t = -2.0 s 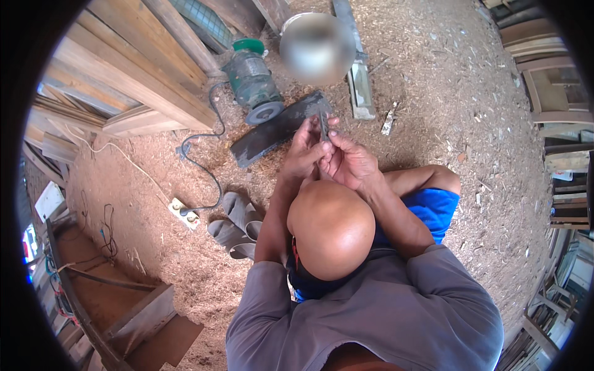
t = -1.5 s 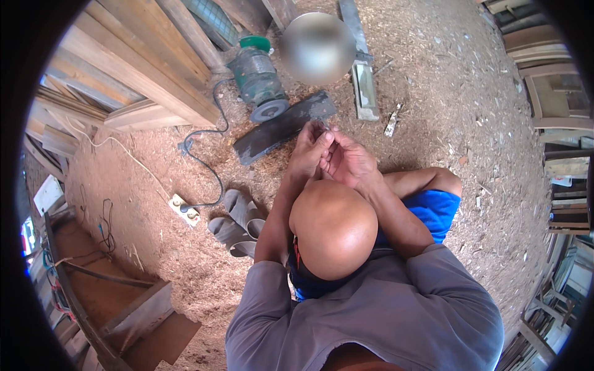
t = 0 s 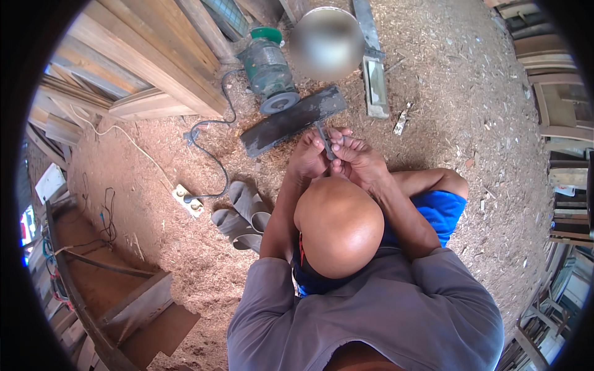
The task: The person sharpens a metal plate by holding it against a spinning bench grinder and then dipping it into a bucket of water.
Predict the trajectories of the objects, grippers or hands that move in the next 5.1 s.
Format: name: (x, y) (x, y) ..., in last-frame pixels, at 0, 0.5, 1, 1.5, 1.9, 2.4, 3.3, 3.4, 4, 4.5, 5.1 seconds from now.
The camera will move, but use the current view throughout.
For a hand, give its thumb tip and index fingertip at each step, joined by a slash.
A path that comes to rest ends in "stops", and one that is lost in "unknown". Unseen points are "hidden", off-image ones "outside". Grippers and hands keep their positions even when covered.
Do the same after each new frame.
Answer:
small slotted metal plate: (325, 141) (324, 142) (324, 144) (322, 136) (312, 128) (300, 117) (297, 113) stops
left hand: (319, 139)/(336, 139) (318, 138)/(332, 138) (312, 136)/(328, 137) (307, 133)/(311, 126) (299, 133)/(300, 133) (288, 122)/(289, 124) (285, 118)/(285, 119) stops
right hand: (336, 146)/(332, 143) (335, 146)/(332, 142) (336, 148)/(331, 145) (339, 136)/(332, 139) (324, 126)/(321, 128) (308, 118)/(310, 117) (303, 114)/(307, 112) stops

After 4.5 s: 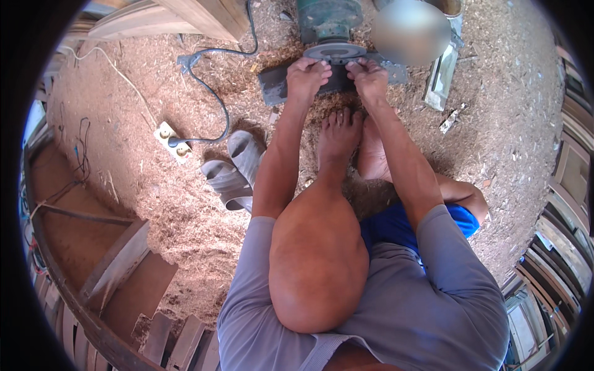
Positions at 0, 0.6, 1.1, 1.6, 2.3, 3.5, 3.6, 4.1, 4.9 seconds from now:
small slotted metal plate: (341, 61) (336, 61) (337, 61) (327, 71) (334, 101) (326, 108) (326, 109) (353, 105) (432, 135)
left hand: (325, 62)/(322, 62) (319, 62)/(319, 62) (322, 62)/(321, 62) (310, 69)/(309, 70) (315, 82)/(324, 82) (309, 95)/(325, 93) (310, 95)/(326, 94) (343, 90)/(350, 80) (424, 120)/(422, 123)
right hand: (349, 64)/(353, 63) (345, 65)/(352, 64) (348, 64)/(352, 64) (339, 74)/(339, 73) (345, 107)/(341, 105) (340, 116)/(333, 114) (341, 116)/(334, 114) (370, 116)/(364, 110) (438, 157)/(441, 148)

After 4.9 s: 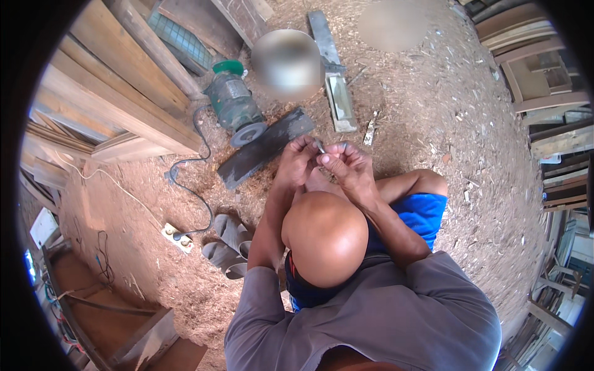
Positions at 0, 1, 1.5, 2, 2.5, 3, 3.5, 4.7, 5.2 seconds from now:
small slotted metal plate: (320, 148) (350, 124) (344, 126) (312, 120) (293, 48) (285, 55) (235, 109) (251, 178) (248, 186)
left hand: (316, 143)/(315, 146) (344, 118)/(345, 118) (338, 119)/(338, 122) (297, 137)/(298, 139) (271, 196)/(283, 191) (271, 201)/(279, 191) (285, 191)/(292, 180) (229, 176)/(242, 165) (231, 182)/(242, 174)
right hand: (323, 158)/(326, 152) (358, 136)/(359, 129) (353, 137)/(353, 130) (323, 112)/(323, 116) (292, 51)/(292, 48) (295, 54)/(298, 55) (238, 112)/(237, 108) (263, 180)/(261, 181) (258, 187)/(257, 189)

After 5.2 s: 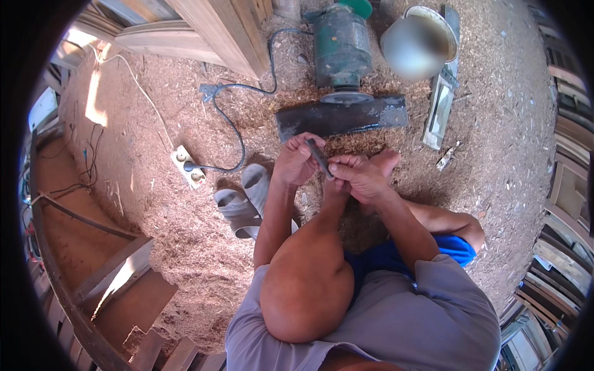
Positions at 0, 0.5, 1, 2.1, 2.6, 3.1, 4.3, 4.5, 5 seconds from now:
small slotted metal plate: (320, 159) (319, 155) (319, 150) (322, 151) (343, 147) (376, 152) (371, 154) (373, 153) (357, 126)
left hand: (303, 146)/(318, 141) (303, 151)/(322, 137) (320, 164)/(332, 149) (307, 145)/(319, 133) (340, 138)/(341, 137) (370, 143)/(368, 144) (366, 145)/(364, 148) (363, 144)/(362, 147) (341, 131)/(340, 131)
right hand: (332, 166)/(327, 165) (331, 163)/(325, 162) (330, 159)/(324, 158) (334, 160)/(328, 158) (351, 167)/(351, 154) (383, 167)/(383, 161) (380, 165)/(377, 158) (382, 161)/(380, 155) (371, 130)/(369, 127)

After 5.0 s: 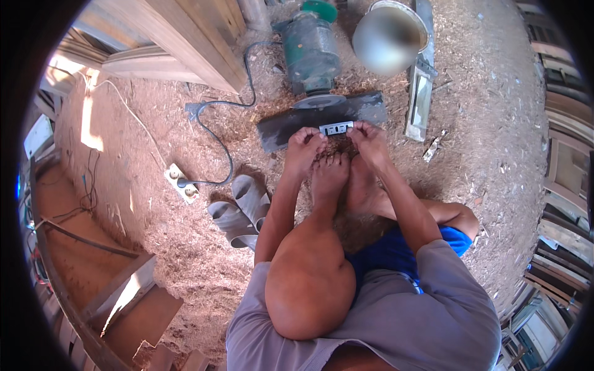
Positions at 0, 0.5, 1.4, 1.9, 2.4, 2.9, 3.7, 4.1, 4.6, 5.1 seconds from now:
small slotted metal plate: (336, 128) (327, 114) (326, 110) stops
left hand: (321, 134)/(320, 134) (314, 119)/(313, 120) (312, 112)/(312, 113) stops
right hand: (350, 130)/(348, 127) (338, 116)/(340, 114) (336, 111)/(338, 109) stops

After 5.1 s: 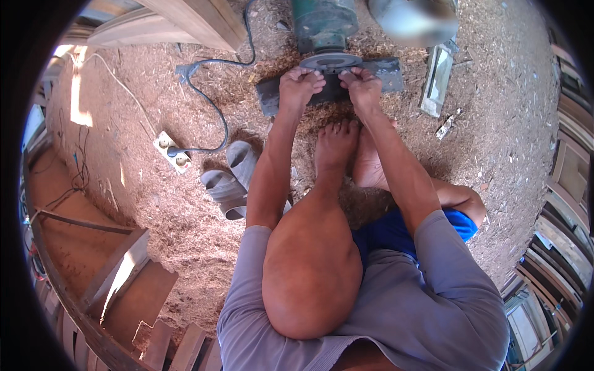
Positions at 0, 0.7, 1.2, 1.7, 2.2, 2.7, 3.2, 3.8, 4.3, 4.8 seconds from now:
small slotted metal plate: (331, 70) (329, 71) (325, 70) (323, 71) (316, 71) (311, 73) (297, 94) (350, 159) (366, 165) (356, 162)
left hand: (317, 72)/(316, 72) (313, 73)/(312, 72) (310, 73)/(309, 73) (306, 72)/(307, 73) (302, 73)/(301, 73) (297, 74)/(297, 75) (283, 88)/(282, 83) (335, 126)/(341, 119) (349, 134)/(354, 129) (324, 142)/(340, 110)
right hand: (342, 72)/(346, 72) (339, 73)/(343, 72) (335, 73)/(340, 71) (332, 72)/(336, 71) (328, 72)/(329, 72) (323, 73)/(325, 74) (316, 103)/(313, 92) (373, 217)/(376, 198) (392, 212)/(394, 196) (383, 183)/(384, 172)

